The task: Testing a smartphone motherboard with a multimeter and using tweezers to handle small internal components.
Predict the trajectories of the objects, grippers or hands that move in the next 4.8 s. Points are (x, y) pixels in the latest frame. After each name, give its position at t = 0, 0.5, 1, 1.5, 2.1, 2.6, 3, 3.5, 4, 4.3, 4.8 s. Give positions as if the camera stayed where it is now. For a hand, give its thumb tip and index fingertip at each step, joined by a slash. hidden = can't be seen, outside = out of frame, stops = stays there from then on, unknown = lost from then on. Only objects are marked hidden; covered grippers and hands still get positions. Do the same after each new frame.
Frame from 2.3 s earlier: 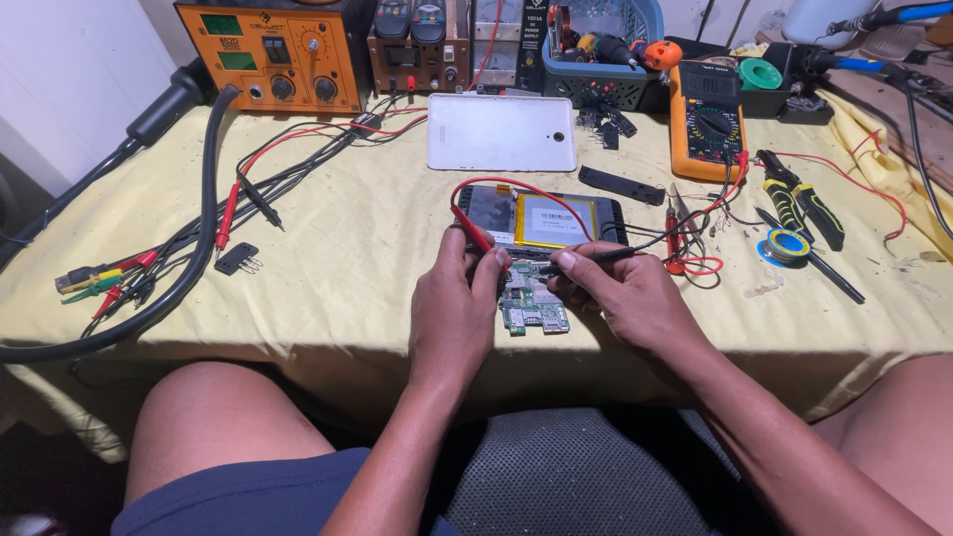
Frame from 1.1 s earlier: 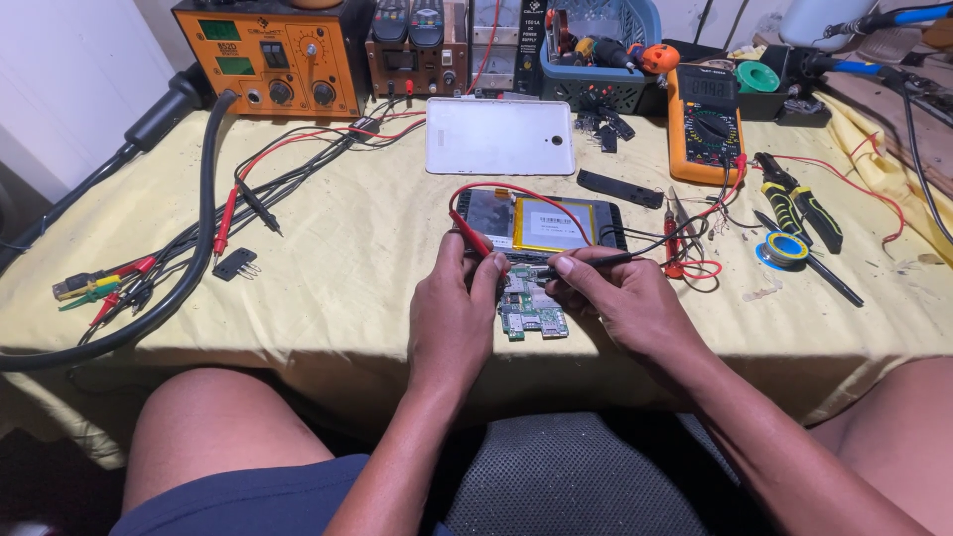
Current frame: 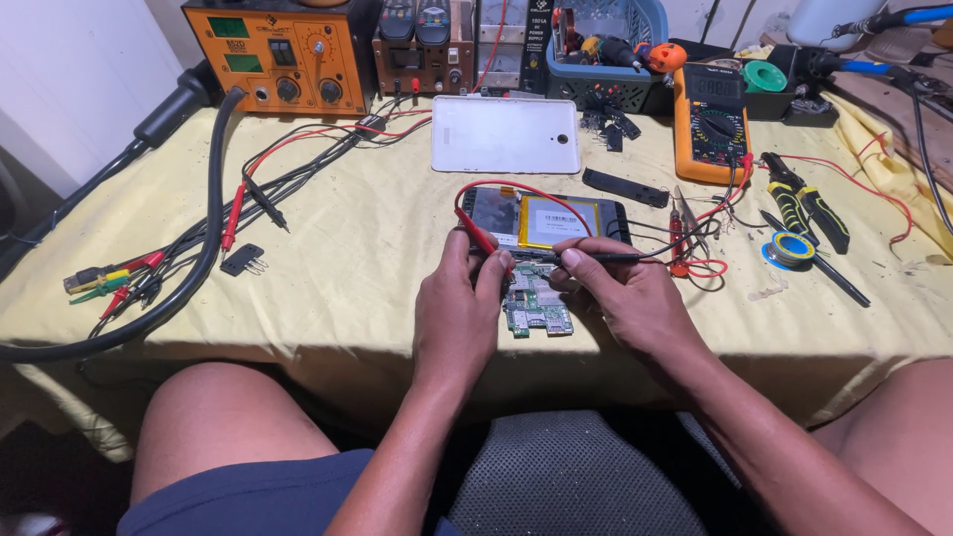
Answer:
red multimeter probe: (478, 234) (477, 222) (610, 273) (630, 308) (643, 295) (646, 296) (648, 297) (647, 299) stops
black multimeter probe: (599, 259) (644, 239) (650, 230) (641, 235) (673, 235) (674, 233) (673, 233) (672, 234) stops
green phone motherboard: (535, 302) (535, 302) (539, 300) (536, 291) (562, 277) (563, 285) (555, 287) (555, 288) (552, 291) stops
left hand: (498, 252)/(495, 244) (501, 236)/(501, 226) (593, 285)/(579, 273) (549, 304)/(517, 261) (568, 285)/(534, 230) (558, 287)/(541, 243) (549, 288)/(531, 245) (546, 289)/(528, 245) (544, 290)/(527, 248) stops
right hand: (565, 255)/(558, 250) (610, 236)/(586, 249) (624, 219)/(599, 240) (615, 235)/(588, 257) (640, 229)/(623, 263) (642, 227)/(626, 265) (642, 226)/(623, 266) (639, 229)/(622, 268) (636, 232)/(621, 269) stops

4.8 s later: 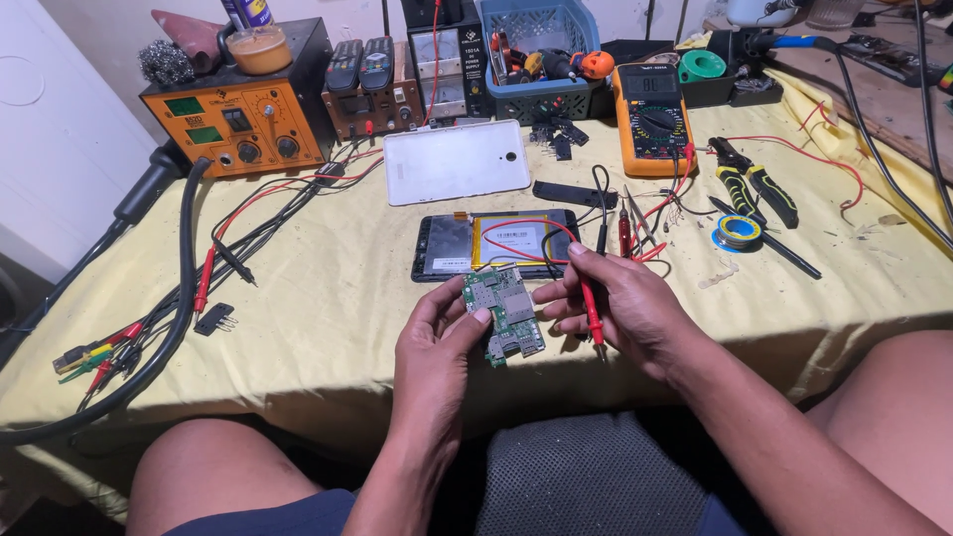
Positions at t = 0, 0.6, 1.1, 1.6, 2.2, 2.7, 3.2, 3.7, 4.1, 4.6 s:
left hand: (486, 312)/(469, 277) (487, 314)/(466, 278) (489, 328)/(470, 277) (497, 338)/(473, 277) (495, 340)/(471, 281) (495, 341)/(469, 281) (494, 338)/(468, 281) (494, 337)/(468, 280) (493, 338)/(468, 281) (498, 330)/(469, 280)

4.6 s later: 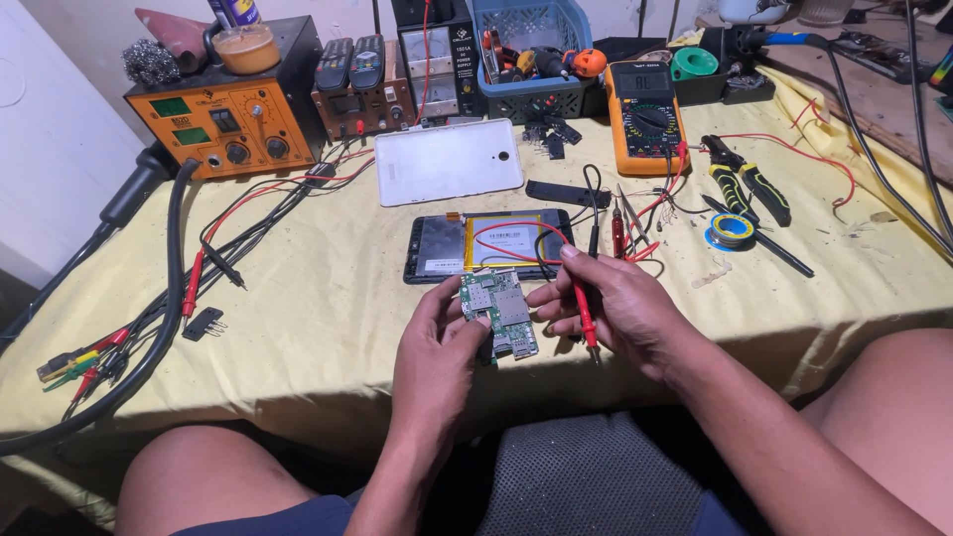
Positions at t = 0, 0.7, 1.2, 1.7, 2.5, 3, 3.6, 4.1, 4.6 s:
red multimeter probe: (584, 314) (587, 313) (679, 230) (743, 235) (737, 241) (718, 193) (688, 185) (833, 213) (823, 194)
black multimeter probe: (593, 244) (595, 244) (722, 171) (807, 200) (790, 189) (729, 192) (703, 179) (904, 162) (832, 185)
green phone motherboard: (499, 314) (498, 316) (460, 304) (439, 289) (434, 235) (435, 241) (427, 239) (426, 246) (427, 247)
left hand: (494, 331)/(465, 281) (499, 332)/(465, 279) (448, 309)/(422, 269) (424, 291)/(406, 256) (417, 232)/(407, 201) (416, 241)/(403, 216) (409, 238)/(400, 219) (399, 240)/(402, 227) (397, 243)/(404, 231)
right hand: (562, 248)/(557, 284) (565, 248)/(559, 284) (703, 160)/(670, 188) (788, 176)/(746, 192) (752, 173)/(726, 198) (685, 202)/(687, 203) (668, 209)/(681, 219) (850, 158)/(823, 168) (825, 212)/(830, 179)

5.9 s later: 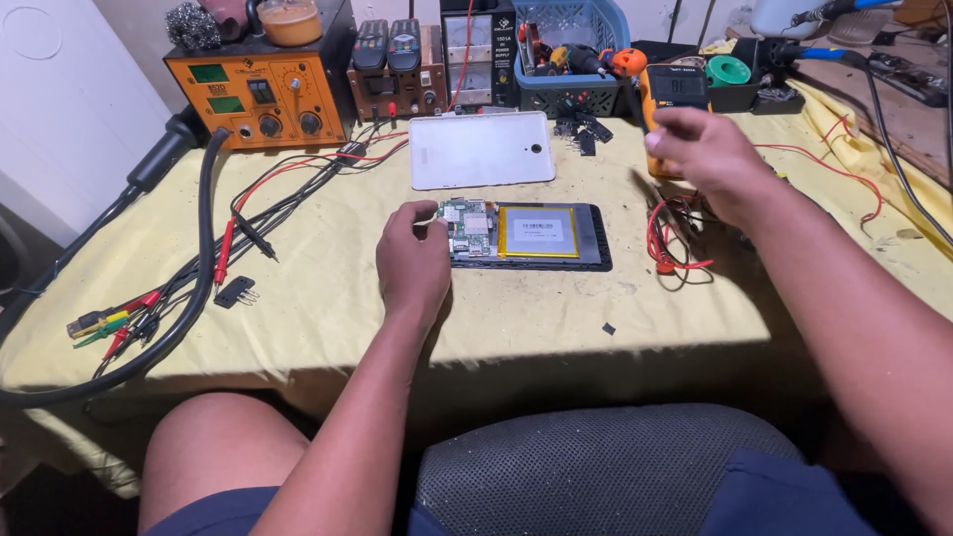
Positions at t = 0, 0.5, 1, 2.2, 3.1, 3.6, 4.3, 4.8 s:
black plastic phone cover strip: (634, 104) (741, 11) (546, 207) (537, 281) (536, 273) (539, 277) (538, 280) (535, 286)
left hand: (439, 228)/(437, 209) (436, 223)/(441, 212) (483, 219)/(495, 211) (526, 285)/(507, 239) (511, 279)/(504, 240) (529, 287)/(517, 256) (538, 278)/(525, 255) (532, 296)/(518, 251)
right hand: (649, 144)/(659, 120) (754, 5)/outside (565, 258)/(565, 212) (573, 292)/(560, 261) (570, 303)/(567, 269) (568, 296)/(571, 270) (565, 303)/(564, 272) (562, 304)/(562, 266)

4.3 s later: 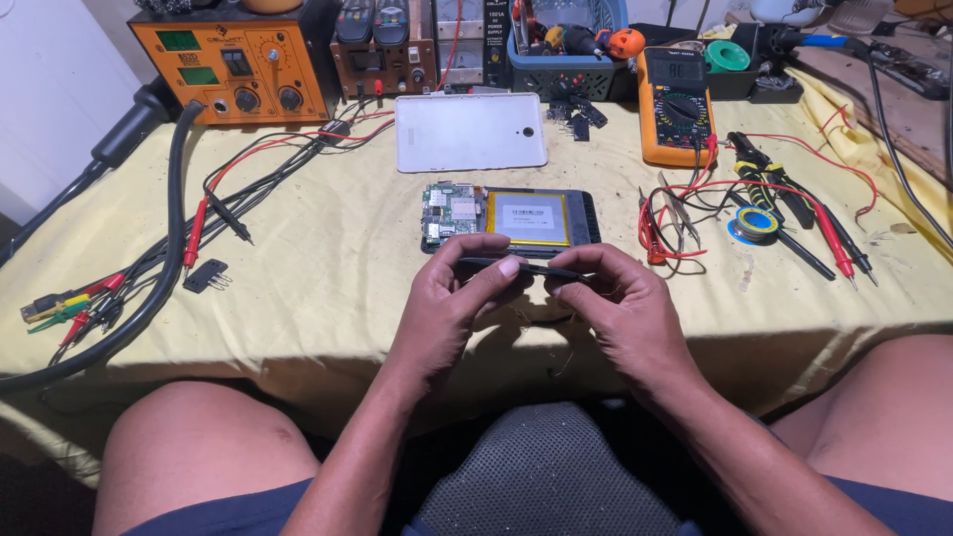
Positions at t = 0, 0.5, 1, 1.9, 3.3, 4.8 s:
left hand: (521, 266)/(509, 241) (515, 285)/(502, 237) (516, 296)/(504, 236) (517, 254)/(513, 242) (492, 245)/(492, 237) (500, 247)/(499, 239)
right hand: (550, 292)/(550, 260) (547, 294)/(548, 254) (550, 297)/(549, 252) (558, 267)/(552, 254) (572, 274)/(574, 270) (573, 273)/(573, 264)

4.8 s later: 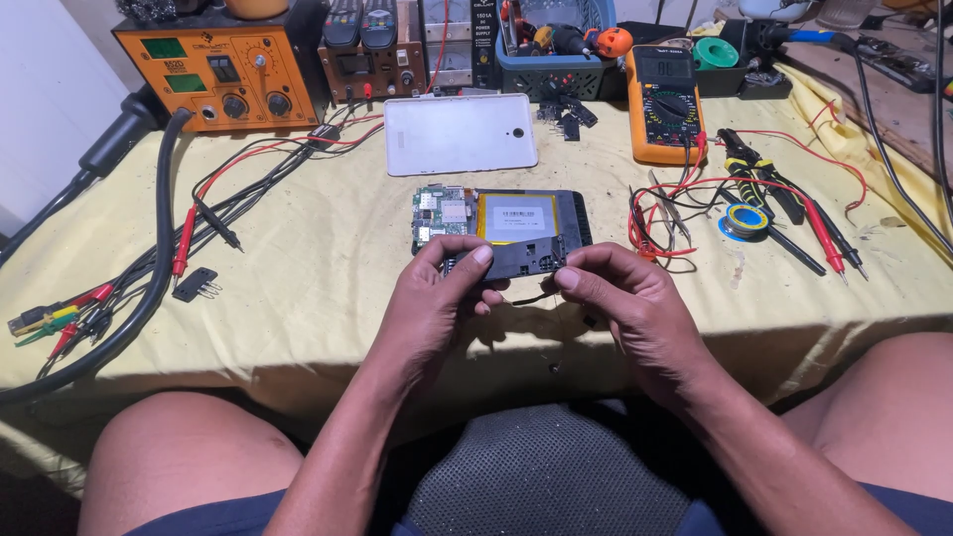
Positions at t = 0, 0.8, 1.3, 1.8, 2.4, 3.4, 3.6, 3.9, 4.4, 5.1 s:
black plastic phone cover strip: (506, 261) (522, 258) (529, 258) (538, 263) (499, 262) (482, 274) (481, 272) (487, 275) (491, 283) (500, 289)
silver metal tweezers: hidden hidden hidden hidden hidden (762, 246) (758, 228) (730, 187) (596, 225) (578, 244)
left hand: (489, 250)/(488, 242) (497, 259)/(489, 247) (505, 269)/(496, 250) (515, 279)/(508, 255) (506, 287)/(497, 221) (489, 278)/(464, 215) (488, 274)/(464, 215) (494, 278)/(464, 216) (501, 290)/(481, 223) (521, 302)/(486, 231)
right hand: (562, 274)/(562, 265) (573, 263)/(564, 249) (573, 261)/(565, 248) (576, 256)/(567, 244) (714, 202)/(705, 200) (801, 251)/(795, 254) (792, 238)/(799, 248) (731, 210)/(707, 204) (547, 228)/(550, 213) (513, 247)/(521, 231)

